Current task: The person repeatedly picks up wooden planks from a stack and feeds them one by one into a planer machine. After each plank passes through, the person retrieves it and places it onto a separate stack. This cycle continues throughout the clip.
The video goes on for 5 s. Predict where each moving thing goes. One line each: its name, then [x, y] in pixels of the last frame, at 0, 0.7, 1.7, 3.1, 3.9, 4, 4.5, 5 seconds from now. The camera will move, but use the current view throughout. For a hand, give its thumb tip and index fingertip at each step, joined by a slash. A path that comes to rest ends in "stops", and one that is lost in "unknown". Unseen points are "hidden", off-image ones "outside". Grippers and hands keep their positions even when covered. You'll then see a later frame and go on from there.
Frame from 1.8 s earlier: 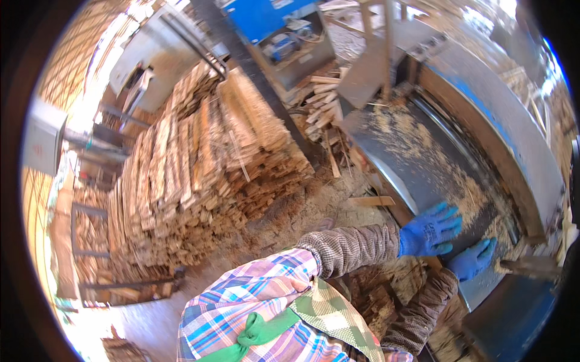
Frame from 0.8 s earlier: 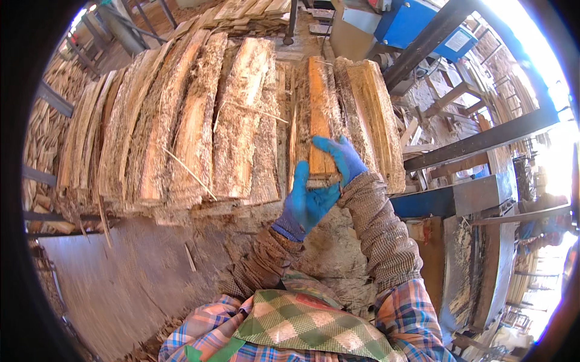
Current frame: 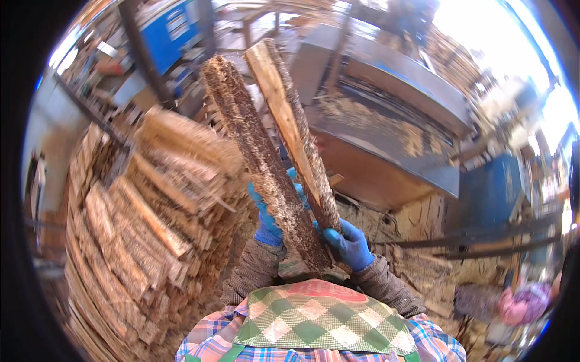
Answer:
bundle of wooden planks: [263, 163] [340, 179] [347, 159] [376, 154] [361, 158] [362, 157] [359, 153] [357, 154]
narrow bark-edged plank: [295, 136] [430, 189] [439, 145] hidden hidden hidden hidden hidden
pale wooden plank: hidden hidden hidden hidden [381, 163] [396, 167] [408, 153] [415, 121]
left hand: [250, 186]/[293, 172] [326, 181]/[352, 190] [341, 169]/[356, 187] [378, 156]/[372, 166] [357, 155]/[364, 165] [354, 155]/[364, 166] [352, 153]/[359, 161] [345, 154]/[362, 165]
right hand: [327, 235]/[322, 219] [423, 227]/[422, 222] [442, 163]/[444, 164] [434, 179]/[441, 176] [386, 205]/[391, 196] [396, 207]/[402, 199] [413, 183]/[420, 178] [421, 151]/[425, 151]

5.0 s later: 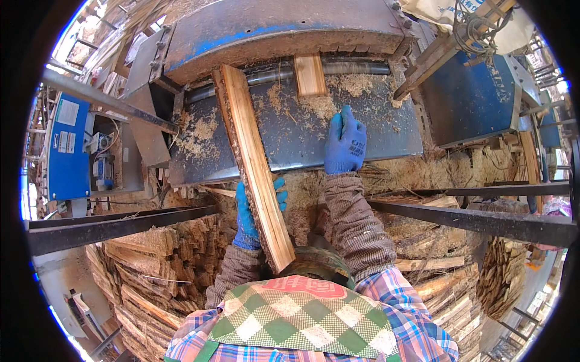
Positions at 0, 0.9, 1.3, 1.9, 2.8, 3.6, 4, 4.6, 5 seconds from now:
bundle of wooden planks: [254, 169] [263, 164] [264, 163] [278, 161] [332, 120] hidden hidden hidden hidden
pale wooden plank: hidden [319, 157] [313, 117] hidden hidden hidden hidden hidden hidden
left hand: [235, 185]/[269, 174] [265, 181]/[248, 163] [267, 185]/[250, 167] [279, 179]/[264, 158] [344, 186]/[325, 154] [259, 275]/[238, 272] outside outside outside/[165, 352]
right hand: [337, 116]/[348, 108] [339, 204]/[347, 182] [338, 130]/[347, 117] [317, 177]/[320, 157] [355, 141]/[363, 129] [324, 115]/[330, 100] [209, 352]/[182, 346] outside outside

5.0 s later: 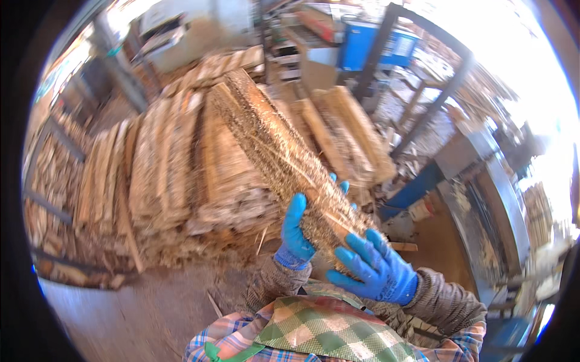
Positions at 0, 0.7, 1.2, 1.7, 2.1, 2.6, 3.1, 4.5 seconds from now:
bundle of wooden planks: [290, 163] [436, 260] [457, 254] [450, 250] [454, 247] [456, 248] [451, 244] [449, 240]
orange bark-edged plank: hidden [472, 279] [486, 281] [490, 266] [504, 252] hidden hidden hidden
orange wooden plank: hidden hidden hidden hidden [464, 258] [472, 274] [479, 264] hidden
left hand: [290, 196]/[326, 175] [424, 268]/[419, 272] [457, 258]/[451, 256] [449, 258]/[442, 258] [460, 247]/[451, 255] [458, 243]/[451, 257] [453, 245]/[446, 255] [448, 247]/[447, 232]
right hand: [347, 279]/[328, 271] [444, 303]/[447, 303] [465, 304]/[468, 302] [483, 279]/[486, 281] [464, 281]/[468, 279] [459, 297]/[464, 293] [473, 278]/[480, 277] [473, 271]/[480, 271]

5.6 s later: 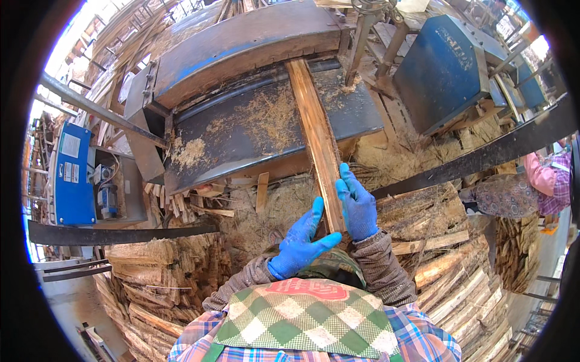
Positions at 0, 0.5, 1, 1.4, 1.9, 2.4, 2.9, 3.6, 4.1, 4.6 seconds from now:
bundle of wooden planks: [319, 145] [313, 110] hidden hidden hidden hidden hidden hidden hidden hidden
bundle of wooden planks: hidden hidden hidden outside outside [179, 272] [266, 194] [262, 161] [246, 180] [229, 170]
pale bark-edged plank: hidden hidden hidden hidden hidden hidden [315, 160] [307, 108] [293, 67] hidden
left hand: [335, 235]/[317, 195] [335, 165]/[317, 139] [273, 253]/[262, 244] [243, 352]/[240, 344] outside [217, 305]/[219, 280] [261, 203]/[280, 196] [258, 172]/[275, 170] [230, 183]/[257, 172] [216, 175]/[240, 167]
right hand: [339, 184]/[344, 166] [333, 125]/[340, 112] [235, 202]/[225, 178] outside outside [265, 325]/[246, 300] [337, 199]/[344, 179] [331, 121]/[337, 111] [303, 182]/[305, 164] [295, 187]/[297, 170]

